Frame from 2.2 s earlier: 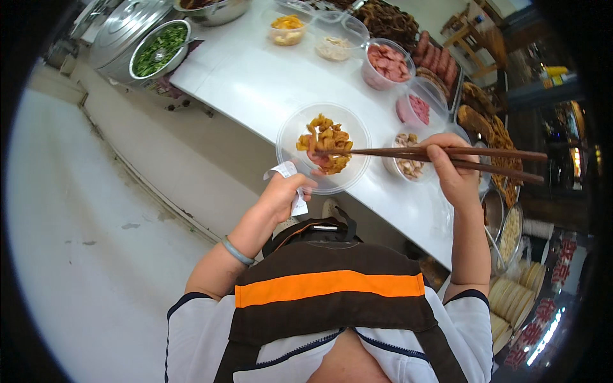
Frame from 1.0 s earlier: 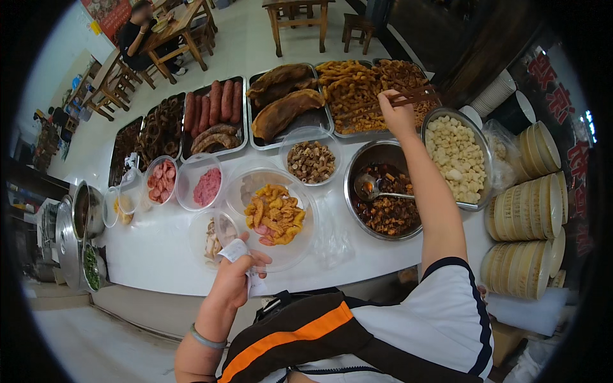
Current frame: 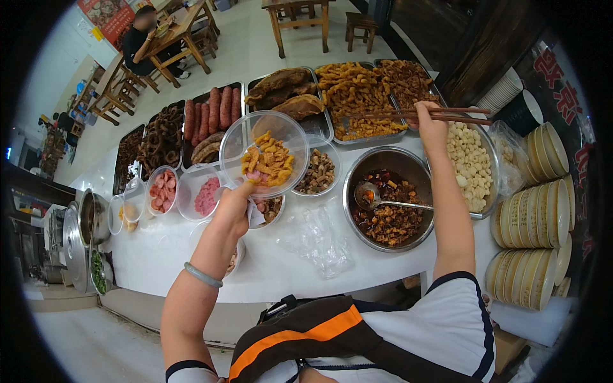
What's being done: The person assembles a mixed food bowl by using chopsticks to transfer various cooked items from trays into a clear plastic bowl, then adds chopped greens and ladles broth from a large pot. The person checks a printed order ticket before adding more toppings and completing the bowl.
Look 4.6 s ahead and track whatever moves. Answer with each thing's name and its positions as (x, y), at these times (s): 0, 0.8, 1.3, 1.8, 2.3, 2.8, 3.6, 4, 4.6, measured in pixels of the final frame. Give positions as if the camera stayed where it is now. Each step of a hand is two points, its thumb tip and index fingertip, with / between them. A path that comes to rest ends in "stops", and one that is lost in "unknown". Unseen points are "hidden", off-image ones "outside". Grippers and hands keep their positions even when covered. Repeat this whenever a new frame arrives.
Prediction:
clear plastic bowl: (264, 155) (266, 144) (267, 147) (242, 175) (172, 277) (158, 302) (147, 268) (144, 265) (149, 260)
white paper order ticket: (254, 213) (256, 199) (257, 203) (226, 222) (177, 311) (167, 328) (146, 295) (140, 287) (145, 285)
pair of long wooden chopsticks: (420, 115) (418, 115) (405, 123) (400, 108) (223, 241) (170, 288) (146, 221) (156, 222) (182, 208)
left hand: (258, 181)/(259, 179) (257, 169)/(260, 171) (255, 174)/(260, 175) (235, 207)/(234, 204) (177, 304)/(175, 289) (164, 322)/(164, 313) (144, 291)/(148, 280) (140, 287)/(145, 272) (146, 283)/(150, 270)
right hand: (419, 103)/(415, 106) (450, 107)/(440, 105) (402, 114)/(401, 119) (438, 107)/(430, 105) (235, 222)/(233, 223) (166, 278)/(169, 278) (140, 214)/(144, 212) (148, 214)/(155, 210) (179, 202)/(185, 199)

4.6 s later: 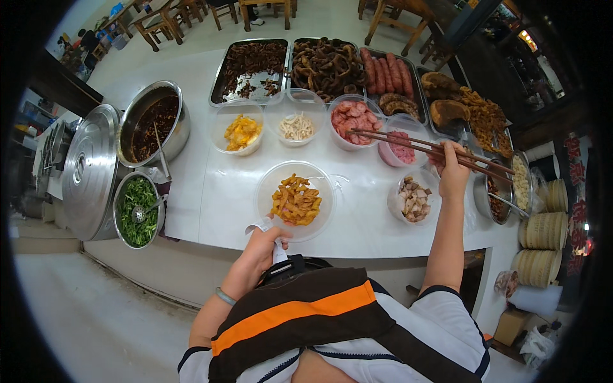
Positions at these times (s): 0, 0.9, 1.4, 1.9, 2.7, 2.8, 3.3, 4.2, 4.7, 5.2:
clear plastic bowl: (295, 200) (301, 201) (305, 199) (302, 184) (219, 240) (210, 249) (174, 278) (183, 301) (147, 277) (144, 264)
white paper order ticket: (270, 237) (279, 239) (283, 236) (283, 226) (229, 280) (224, 286) (192, 313) (203, 329) (157, 304) (150, 291)
pair of long wooden chopsticks: (433, 149) (434, 149) (433, 154) (434, 161) (334, 140) (276, 125) (255, 137) (248, 137) stops
perforated metal spoon: (149, 209) (149, 209) (149, 209) (149, 209) (149, 209) (149, 209) (149, 209) (149, 209) (160, 217) (141, 206)
pink sausage slice: hidden hidden (350, 130) (330, 134) (222, 239) (213, 246) (178, 279) (185, 302) (147, 280) (146, 266)
left hand: (287, 233)/(278, 216) (295, 234)/(282, 215) (298, 231)/(292, 216) (296, 215)/(295, 211) (233, 268)/(223, 258) (224, 275)/(214, 264) (189, 304)/(183, 293) (197, 320)/(193, 313) (155, 297)/(155, 293) (150, 283)/(150, 282)
right hand: (447, 144)/(443, 144) (437, 142)/(433, 140) (437, 147)/(433, 146) (455, 157)/(449, 154) (331, 141)/(326, 137) (291, 144)/(287, 139) (260, 157)/(248, 133) (176, 237)/(164, 231) (173, 217)/(175, 211) (157, 208)/(151, 204)

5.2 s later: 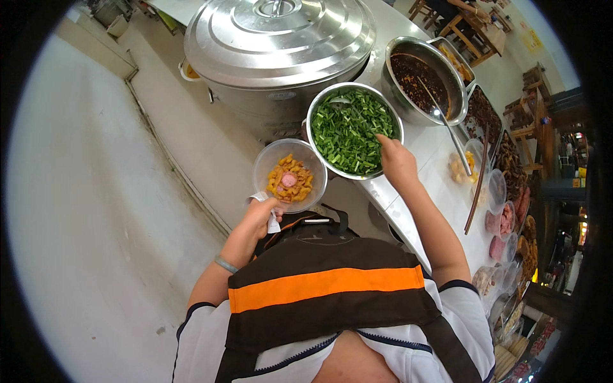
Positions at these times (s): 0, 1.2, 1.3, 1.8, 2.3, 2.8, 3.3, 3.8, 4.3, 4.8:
clear plastic bowl: (289, 176) (285, 160) (285, 159) (285, 161) (283, 156) (281, 143) (283, 123) (328, 115) (336, 117) (347, 113)
white paper order ticket: (267, 210) (250, 181) (250, 181) (249, 181) (245, 175) (243, 161) (239, 141) (285, 137) (294, 141) (302, 136)
perforated metal spoon: (366, 130) (370, 156) (364, 150) (362, 142) (368, 153) (319, 150) (359, 167) stops
small metal sauce ladle: (444, 123) (444, 123) (444, 123) (444, 123) (444, 123) (444, 123) (444, 123) (444, 123) (435, 110) (449, 112)
pink sausage slice: (289, 180) (282, 161) (281, 160) (282, 163) (282, 157) (279, 143) (288, 122) (334, 114) (340, 117) (349, 115)
left hand: (279, 202)/(277, 200) (263, 179)/(264, 177) (263, 178)/(264, 175) (263, 180)/(264, 175) (259, 173)/(262, 168) (257, 162)/(258, 158) (251, 142)/(259, 124) (301, 134)/(299, 117) (313, 140)/(308, 122) (323, 137)/(326, 121)
right hand: (385, 152)/(380, 141) (385, 186)/(379, 174) (380, 192)/(377, 173) (373, 173)/(373, 160) (380, 183)/(375, 171) (341, 195)/(339, 174) (382, 173)/(388, 166) (445, 143)/(452, 137) (443, 139)/(443, 135) (458, 145)/(454, 131)

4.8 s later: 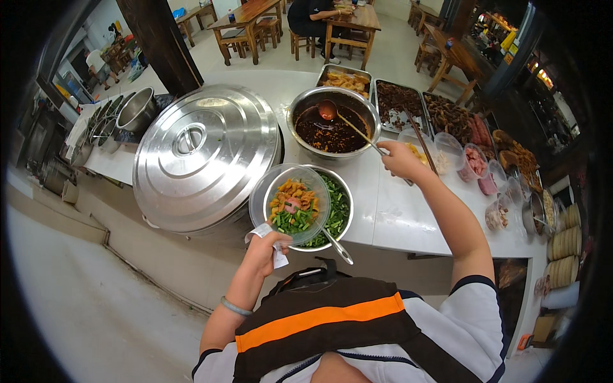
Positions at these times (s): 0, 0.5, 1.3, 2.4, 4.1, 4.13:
clear plastic bowl: (289, 205) (287, 200) (292, 135) (231, 224) (114, 250) (112, 251)
white paper order ticket: (270, 243) (268, 239) (284, 177) (227, 265) (121, 273) (119, 273)
small metal sauce ladle: (364, 137) (364, 138) (351, 137) (364, 135) (163, 159) (163, 159)
pink sausage slice: (292, 205) (289, 201) (290, 143) hidden hidden hidden
left hand: (284, 236)/(280, 219) (283, 231)/(280, 218) (285, 158)/(286, 160) (234, 254)/(222, 244) (118, 265)/(118, 263) (115, 265)/(115, 262)
right hand: (387, 158)/(378, 148) (386, 153)/(376, 145) (415, 197)/(402, 177) (405, 156)/(396, 143) (155, 169)/(151, 166) (150, 175)/(145, 172)

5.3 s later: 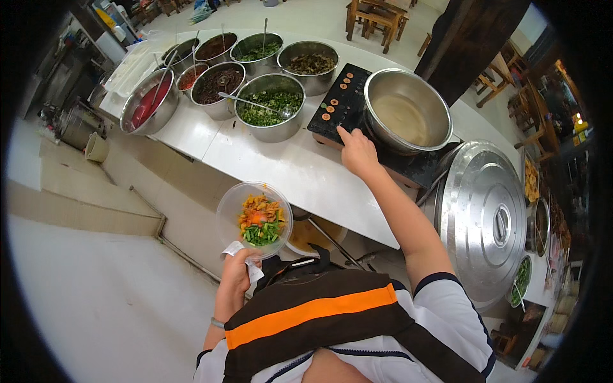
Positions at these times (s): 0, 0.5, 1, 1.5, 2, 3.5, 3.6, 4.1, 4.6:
clear plastic bowl: (255, 220) (253, 183) (264, 176) (269, 174) (278, 171) stops
white paper order ticket: (243, 261) (226, 206) (234, 195) (240, 191) (250, 191) (222, 194) (221, 195) (224, 195) (230, 209)
left hand: (253, 250)/(246, 235) (236, 208)/(245, 192) (241, 196)/(253, 185) (249, 196)/(259, 192) (263, 194)/(262, 195) (227, 203)/(239, 194) (226, 203)/(238, 195) (226, 208)/(240, 199) (231, 226)/(245, 215)
right hand: (349, 147)/(342, 129) (338, 137)/(330, 124) (338, 124)/(336, 115) (346, 134)/(347, 124) (347, 117)/(352, 110) (339, 117)/(341, 111) (335, 117)/(337, 114) (343, 184)/(350, 168) (314, 303)/(319, 299)

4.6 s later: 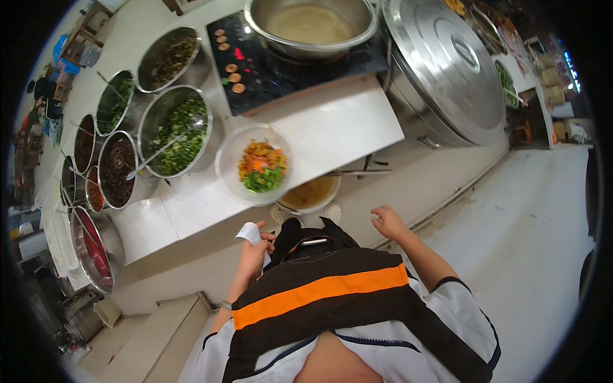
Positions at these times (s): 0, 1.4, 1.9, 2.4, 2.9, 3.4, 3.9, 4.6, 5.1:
white paper order ticket: (250, 234) (283, 260) (278, 266) (229, 283) (243, 278) (255, 272) (255, 266) (262, 256) (264, 251)
large long-handled steel ladle: (350, 172) (338, 197) (348, 202) (320, 207) (336, 233) (338, 234) (338, 231) (344, 259) (345, 261)
left hand: (267, 243)/(262, 223) (296, 273)/(295, 256) (289, 279)/(290, 260) (238, 294)/(239, 277) (252, 292)/(253, 274) (262, 287)/(267, 268) (260, 281)/(267, 263) (261, 272)/(271, 257) (262, 268)/(272, 253)
right hand: (375, 220)/(374, 213) (367, 223)/(368, 221) (367, 237)/(371, 233) (335, 233)/(338, 230) (350, 265)/(355, 267) (355, 275)/(358, 276) (352, 282)/(352, 281) (357, 326)/(355, 323) (354, 341)/(354, 333)

